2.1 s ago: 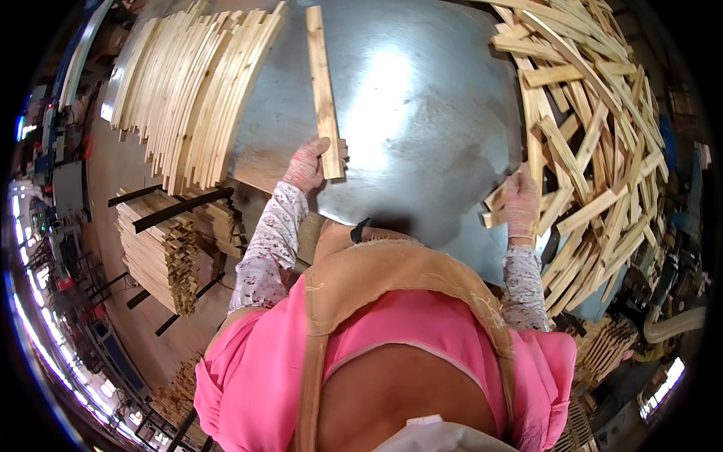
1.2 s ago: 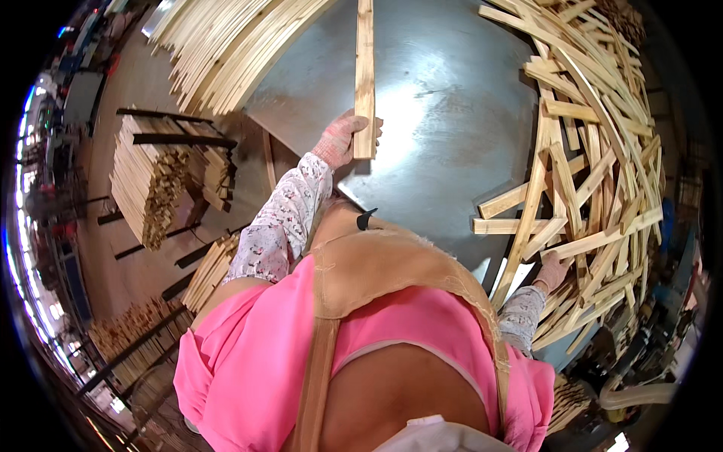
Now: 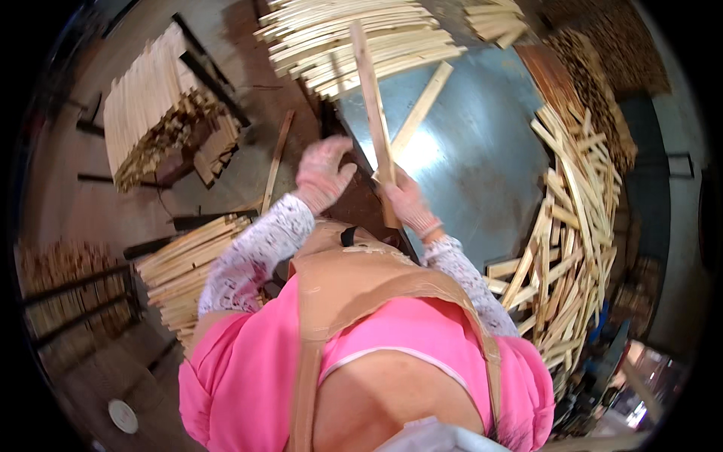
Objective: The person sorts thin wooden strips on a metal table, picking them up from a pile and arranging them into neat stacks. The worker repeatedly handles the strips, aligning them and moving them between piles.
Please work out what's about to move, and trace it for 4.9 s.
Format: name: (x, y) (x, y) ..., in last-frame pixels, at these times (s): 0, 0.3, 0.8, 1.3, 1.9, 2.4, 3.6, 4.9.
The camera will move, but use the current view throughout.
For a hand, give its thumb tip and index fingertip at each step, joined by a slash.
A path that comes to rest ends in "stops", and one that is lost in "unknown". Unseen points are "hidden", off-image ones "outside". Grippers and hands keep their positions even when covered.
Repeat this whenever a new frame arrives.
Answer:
knotty wooden strip: (374, 113) (270, 162) (227, 297) hidden hidden hidden hidden hidden
pale wooden strip: (418, 115) (418, 115) (444, 134) (420, 113) (161, 242) hidden hidden hidden
pale wooden strip: hidden hidden hidden hidden hidden (562, 128) (523, 234) (397, 86)
pair of wooden strips: hidden hidden hidden hidden hidden hidden (555, 285) (494, 180)
left hand: (356, 169)/(355, 149) (251, 186)/(246, 188) (215, 297)/(215, 302) (232, 293)/(225, 295) (222, 252)/(215, 243) (454, 196)/(448, 187) (505, 239)/(503, 234) (433, 164)/(433, 153)
right hand: (386, 184)/(383, 168) (423, 133)/(437, 122) (423, 143)/(433, 141) (413, 122)/(413, 124) (369, 149)/(364, 143) (530, 180)/(532, 175) (540, 283)/(540, 287) (475, 216)/(475, 206)

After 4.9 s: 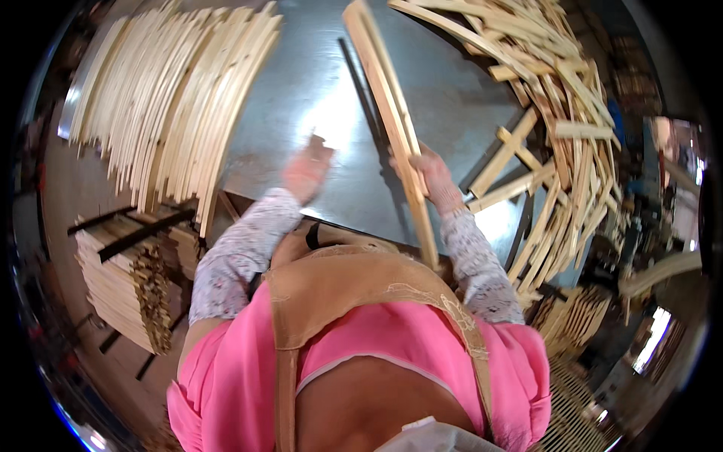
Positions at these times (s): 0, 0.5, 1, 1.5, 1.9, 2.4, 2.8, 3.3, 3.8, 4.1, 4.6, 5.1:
pair of wooden strips: (392, 124) (262, 89) (274, 59) (274, 59) hidden hidden hidden hidden hidden hidden hidden hidden
pale wooden strip: hidden (455, 26) (471, 32) (380, 49) (225, 64) hidden hidden hidden hidden hidden hidden hidden
pale wooden strip: hidden hidden (490, 16) (480, 19) (409, 59) (249, 119) hidden hidden hidden hidden hidden hidden
dark brown wooden strip: hidden hidden hidden hidden hidden hidden (564, 124) (458, 104) outside stops
pale wooden strip: hidden hidden hidden hidden hidden hidden (542, 97) (484, 93) (443, 114) (440, 102) (468, 33) outside
left hand: (326, 150)/(321, 135) (263, 168)/(248, 153) (283, 143)/(275, 122) (375, 107)/(369, 104) (215, 135)/(202, 128) (163, 168)/(141, 151) (292, 106)/(280, 87) (453, 130)/(448, 138) (409, 153)/(409, 151) (399, 153)/(397, 144) (408, 89)/(400, 78) outside
right hand: (409, 162)/(404, 145) (279, 193)/(283, 184) (483, 56)/(487, 44) (456, 15)/(453, 22) (392, 72)/(397, 76) (249, 183)/(260, 160) (523, 155)/(546, 161) (451, 170)/(465, 149) (530, 35)/(538, 35) (518, 63)/(527, 59) (517, 42)/(534, 46) (515, 49)/(530, 44)

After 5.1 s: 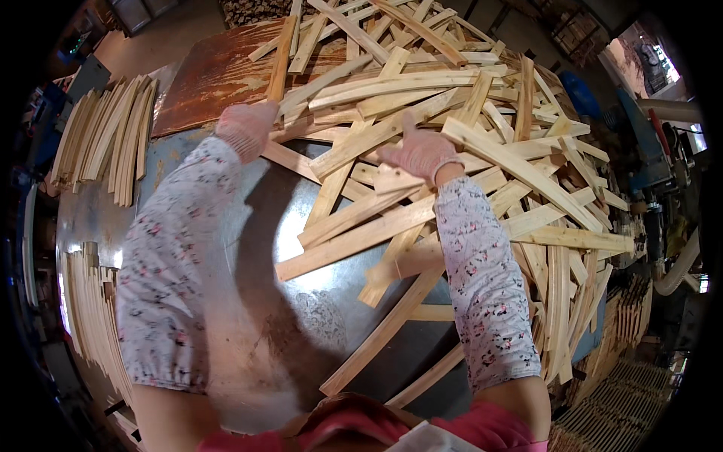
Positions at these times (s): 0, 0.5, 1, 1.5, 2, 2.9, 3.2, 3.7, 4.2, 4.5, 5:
dark brown wooden strip: (280, 62) (280, 62) (280, 62) (280, 62) (280, 62) (322, 74) (310, 77) (302, 79) (302, 79) hidden hidden
pale wooden strip: (322, 81) (291, 302) (312, 103) (263, 203) (266, 65) (181, 232) (186, 308) (172, 339) (174, 375) (174, 375) hidden
small bunch of wooden strips: hidden (297, 192) (297, 192) (297, 192) (275, 182) (279, 219) (279, 219) (257, 233) (224, 351) (210, 363) (178, 375)
left hand: (257, 127)/(263, 114) (234, 315)/(242, 297) (270, 148)/(273, 139) (222, 254)/(223, 233) (251, 110)/(247, 105) (194, 286)/(188, 262) (203, 373)/(190, 360) (190, 382)/(168, 369) (218, 385)/(230, 371) (224, 415)/(215, 399) (218, 407)/(199, 385)
right hand: (382, 158)/(411, 120) (382, 343)/(394, 295) (322, 328)/(316, 292) (331, 148)/(340, 121) (327, 158)/(343, 148) (315, 142)/(319, 132) (342, 139)/(345, 114) (299, 233)/(278, 200) (217, 339)/(226, 336) (225, 372)/(230, 357) (280, 387)/(287, 367)

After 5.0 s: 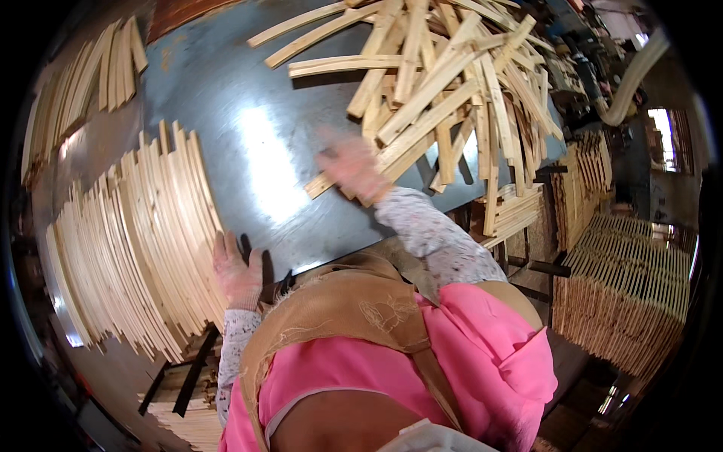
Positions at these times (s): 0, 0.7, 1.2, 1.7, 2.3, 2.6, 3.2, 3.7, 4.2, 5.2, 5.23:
tan wooden strip: (412, 153) outside hidden hidden hidden hidden hidden hidden hidden hidden hidden
pale wooden strip: (429, 90) (427, 78) outside outside hidden hidden hidden hidden hidden hidden hidden
pair of wooden strips: (316, 32) (316, 32) (316, 32) (290, 25) (258, 147) (258, 173) (215, 204) (219, 205) hidden hidden hidden
pale wooden strip: hidden (397, 62) (397, 62) (390, 64) (325, 117) (270, 155) (225, 199) (231, 205) hidden hidden hidden
pale wooden strip: hidden hidden hidden hidden hidden hidden hidden (432, 74) (329, 127) (369, 162) (372, 151)
yellowish wooden strip: hidden hidden hidden hidden hidden hidden hidden (445, 73) (375, 122) (384, 165) (389, 152)
left hand: (257, 251)/(231, 233) (389, 167)/(365, 131) outside (259, 85)/(234, 64) (271, 187)/(293, 173) (280, 207)/(290, 199) (251, 260)/(236, 256) (326, 190)/(310, 175) (352, 158)/(342, 159) (319, 205)/(299, 183) (324, 208)/(303, 189)
right hand: (325, 158)/(327, 134) (423, 91)/(425, 82) (385, 104)/(383, 91) (379, 79)/(398, 56) (329, 143)/(335, 114) (280, 179)/(284, 168) (257, 255)/(251, 231) (415, 126)/(442, 106) (364, 158)/(360, 154) (434, 140)/(433, 111) (434, 120)/(436, 90)

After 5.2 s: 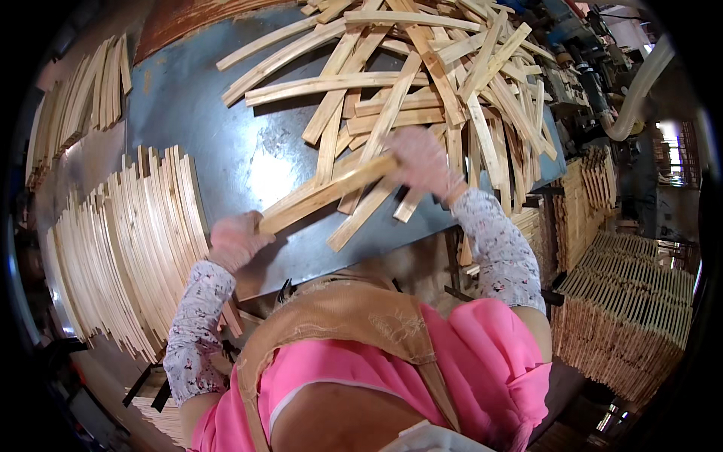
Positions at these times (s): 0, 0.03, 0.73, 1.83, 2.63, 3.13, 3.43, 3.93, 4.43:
pale wooden strip: (328, 190) (330, 178) (265, 170) (205, 245) hidden hidden hidden hidden hidden
yellowish wooden strip: (330, 198) (334, 185) (338, 211) (325, 181) (133, 249) (136, 283) stops
pale wooden strip: hidden hidden (460, 52) (394, 104) (218, 230) (224, 236) (224, 236) hidden hidden
pale wooden strip: hidden hidden hidden (301, 195) (301, 195) (320, 186) (253, 118) (224, 227) (213, 229)
left hand: (271, 234)/(255, 210) (275, 237)/(259, 216) (247, 213)/(261, 216) (298, 271)/(282, 245) (155, 312)/(135, 302) (194, 324)/(196, 327) (238, 313)/(248, 308) (223, 325)/(233, 316) (178, 298)/(170, 294)
right hand: (396, 168)/(393, 136) (395, 145)/(397, 113) (432, 171)/(416, 159) (362, 142)/(390, 129) (221, 254)/(231, 222) (325, 191)/(309, 170) (237, 67)/(248, 75) (219, 194)/(225, 187) (208, 242)/(229, 206)

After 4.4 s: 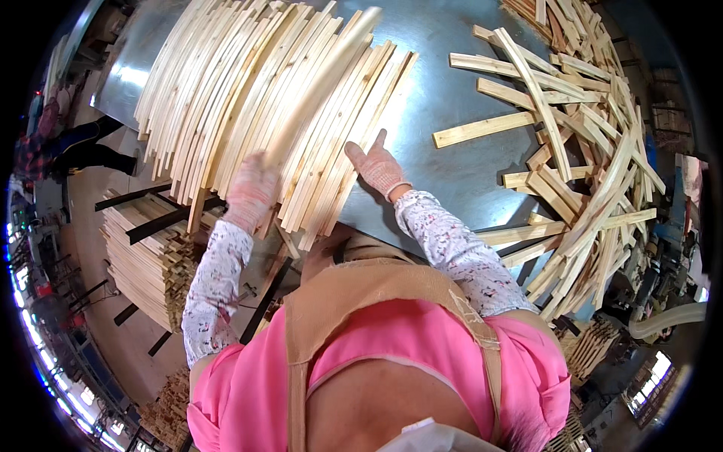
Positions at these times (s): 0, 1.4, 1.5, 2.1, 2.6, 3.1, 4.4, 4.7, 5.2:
pale wooden strip: (311, 104) (295, 108) (315, 92) (248, 96) hidden hidden hidden hidden hidden
pale wooden strip: hidden (365, 119) (365, 119) (365, 119) (366, 103) (326, 115) (324, 153) hidden hidden
pale wooden strip: hidden hidden hidden hidden hidden hidden (531, 23) outside outside
large batch of aligned wooden strips: hidden hidden hidden hidden hidden (312, 129) (312, 129) (312, 129) (339, 143)
left hand: (274, 170)/(264, 158) (288, 124)/(284, 123) (320, 112)/(317, 110) (231, 129)/(215, 109) (349, 175)/(341, 165) (323, 121)/(320, 118) (344, 160)/(331, 139) (249, 193)/(223, 187) (292, 212)/(284, 211)
right hand: (354, 149)/(391, 136) (358, 152)/(370, 133) (347, 162)/(353, 142) (419, 54)/(429, 37) (411, 66)/(417, 54) (347, 174)/(360, 140) (525, 92)/(530, 99) (427, 152)/(421, 141) (391, 153)/(398, 146)

